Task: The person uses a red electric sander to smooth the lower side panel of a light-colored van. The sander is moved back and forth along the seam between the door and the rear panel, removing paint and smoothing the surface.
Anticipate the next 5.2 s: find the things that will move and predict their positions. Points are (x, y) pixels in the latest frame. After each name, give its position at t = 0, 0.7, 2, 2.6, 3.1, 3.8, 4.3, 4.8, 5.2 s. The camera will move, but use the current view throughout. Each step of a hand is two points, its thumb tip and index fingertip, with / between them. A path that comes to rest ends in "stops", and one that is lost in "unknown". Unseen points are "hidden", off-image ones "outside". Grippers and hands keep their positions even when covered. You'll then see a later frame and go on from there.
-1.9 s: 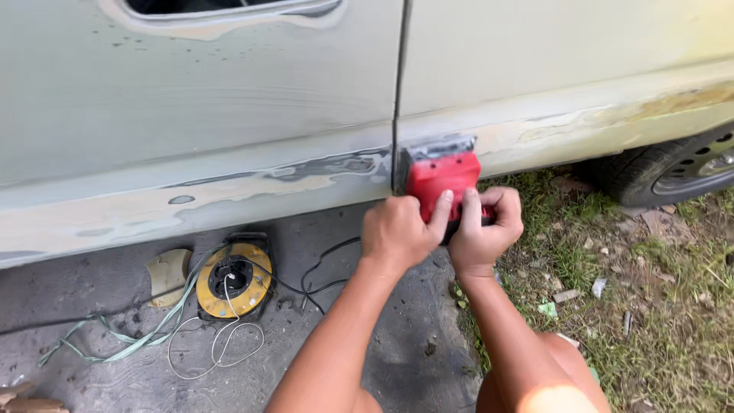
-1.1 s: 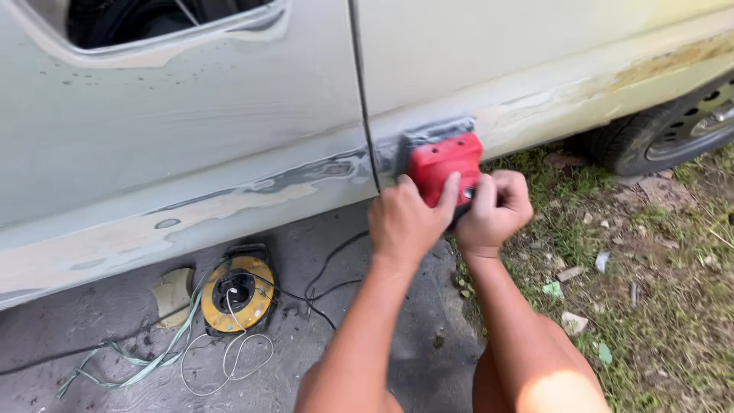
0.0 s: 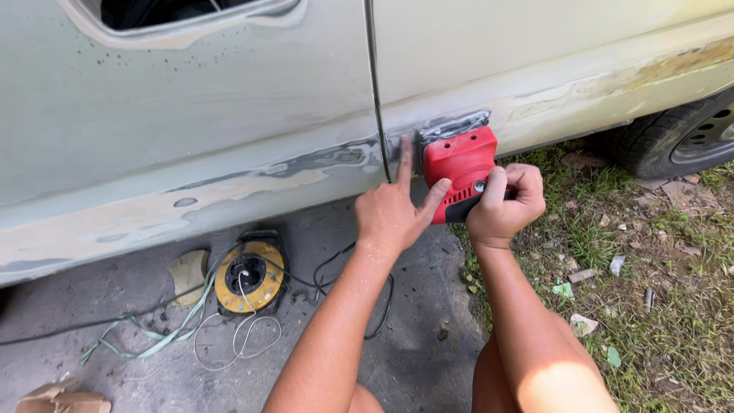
red electric sander: (461, 165) (438, 159) (428, 174) (425, 155) (434, 176) (431, 167) (434, 159) (432, 166) (432, 169)
left hand: (450, 183)/(403, 137) (438, 177)/(420, 218) (427, 187)/(403, 221) (423, 175)/(408, 208) (434, 191)/(407, 221) (426, 181)/(404, 216) (417, 172)/(404, 211) (421, 179)/(405, 217) (423, 180)/(401, 218)
right hand: (501, 169)/(498, 189) (467, 165)/(474, 183) (454, 184)/(458, 198) (459, 169)/(460, 193) (462, 186)/(464, 203) (458, 183)/(458, 197) (466, 167)/(465, 190) (461, 184)/(456, 199) (463, 185)/(458, 200)

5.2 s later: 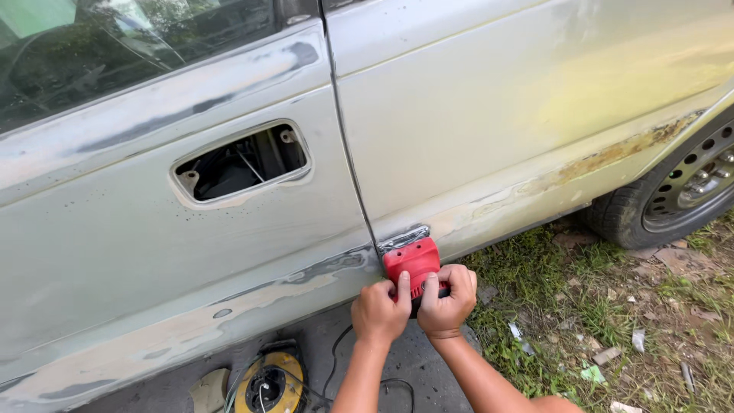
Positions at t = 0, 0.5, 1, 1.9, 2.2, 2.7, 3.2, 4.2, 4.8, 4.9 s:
right hand: (437, 274)/(435, 287) (432, 269)/(434, 285) (428, 261)/(429, 281) (452, 279)/(446, 292) (445, 274)/(441, 286) (449, 270)/(446, 287) (440, 264)/(440, 283) (446, 267)/(444, 286) (441, 272)/(441, 290) (441, 273)/(440, 291)

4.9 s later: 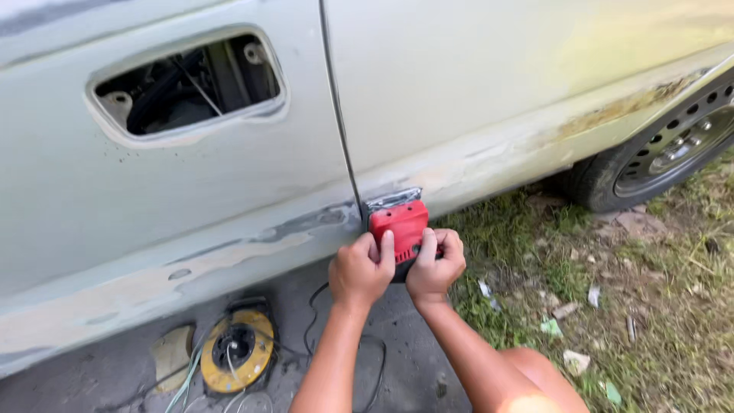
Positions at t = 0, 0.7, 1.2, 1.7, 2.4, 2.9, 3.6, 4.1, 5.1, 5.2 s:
red electric sander: (399, 228) (398, 231) (396, 221) (393, 214) (476, 198) (417, 217) (395, 223) (443, 208) (396, 218) (407, 215)
left hand: (390, 236)/(373, 265) (391, 238)/(375, 264) (386, 227)/(370, 261) (377, 227)/(369, 265) (468, 247)/(446, 233) (411, 262)/(383, 278) (375, 275)/(361, 277) (436, 253)/(414, 248) (375, 277)/(368, 260) (390, 269)/(380, 252)
right hand: (430, 231)/(427, 251) (429, 233)/(427, 248) (435, 221)/(428, 236) (413, 219)/(417, 242) (541, 199)/(518, 208) (451, 219)/(452, 232) (429, 224)/(432, 241) (503, 206)/(483, 217) (432, 219)/(435, 235) (451, 216)/(449, 232)

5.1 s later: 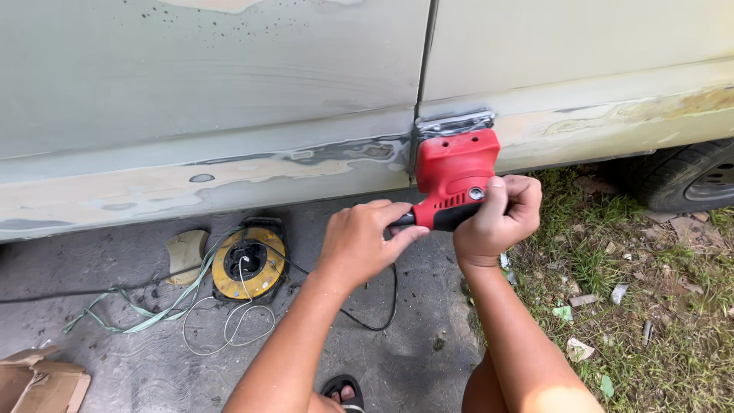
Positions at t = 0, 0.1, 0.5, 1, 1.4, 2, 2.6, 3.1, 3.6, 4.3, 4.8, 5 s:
red electric sander: (458, 169) (471, 167) (492, 167) (512, 165) (459, 170) (473, 167) (492, 171) (515, 166) (487, 166) (500, 162) (465, 164) (504, 164)
left hand: (419, 230)/(413, 210) (440, 225)/(430, 204) (467, 216)/(462, 195) (501, 216)/(494, 189) (419, 230)/(418, 207) (431, 227)/(432, 205) (464, 224)/(458, 201) (503, 213)/(493, 191) (463, 218)/(453, 197) (471, 215)/(468, 194) (432, 226)/(426, 208) (494, 216)/(476, 195)
right hand: (497, 179)/(495, 198) (521, 180)/(512, 199) (554, 182)/(536, 196) (580, 175)/(550, 178) (501, 181)/(498, 198) (522, 178)/(517, 191) (545, 185)/(536, 197) (576, 178)/(563, 187) (538, 174)/(533, 192) (558, 172)/(549, 187) (498, 175)/(500, 192) (558, 175)/(550, 193)

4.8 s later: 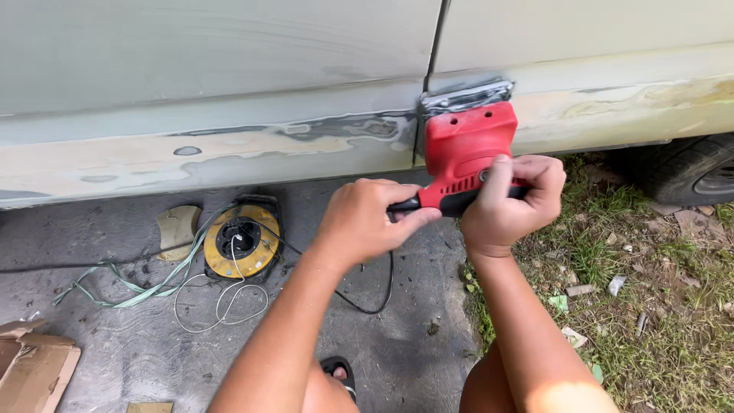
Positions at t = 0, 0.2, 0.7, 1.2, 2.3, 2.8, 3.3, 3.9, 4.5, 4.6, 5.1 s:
red electric sander: (470, 147) (513, 148) (489, 148) (474, 151) (521, 149) (537, 146) (510, 145) (524, 141) (544, 142) (548, 149) (495, 148)
left hand: (432, 214)/(426, 193) (500, 205)/(481, 181) (452, 214)/(447, 188) (438, 218)/(430, 191) (502, 208)/(475, 195) (521, 205)/(495, 195) (483, 210)/(463, 174) (497, 205)/(478, 185) (517, 207)/(503, 186) (528, 208)/(509, 184) (470, 211)/(456, 186)
right hand: (505, 159)/(506, 178) (570, 162)/(560, 181) (534, 158)/(532, 179) (522, 167)/(516, 186) (595, 171)/(578, 185) (619, 157)/(600, 181) (583, 158)/(570, 183) (603, 154)/(587, 178) (620, 156)/(604, 181) (626, 160)/(607, 179) (564, 162)/(552, 188)

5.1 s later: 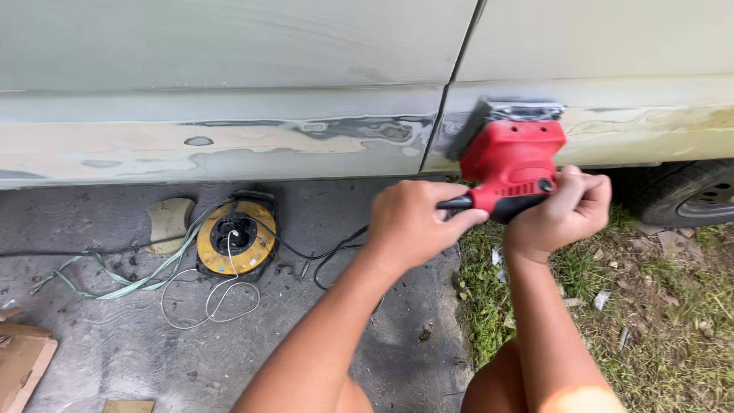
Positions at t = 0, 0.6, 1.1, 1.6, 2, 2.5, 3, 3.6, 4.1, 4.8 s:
red electric sander: (512, 157) (507, 158) (491, 157) (508, 160) (541, 163) (484, 165) (474, 169) (516, 166) (504, 155) (542, 157)
left hand: (485, 217)/(470, 192) (478, 217)/(466, 198) (457, 217)/(445, 196) (478, 218)/(466, 204) (511, 216)/(499, 209) (450, 211)/(428, 225) (460, 217)/(431, 221) (481, 218)/(470, 213) (467, 218)/(459, 204) (503, 212)/(494, 195)
right hand: (576, 175)/(563, 200) (571, 174)/(556, 198) (547, 177)/(534, 201) (566, 181)/(555, 207) (609, 174)/(594, 193) (571, 177)/(541, 192) (579, 188)/(544, 216) (619, 169)/(578, 195) (578, 170)/(553, 191) (621, 171)/(586, 185)

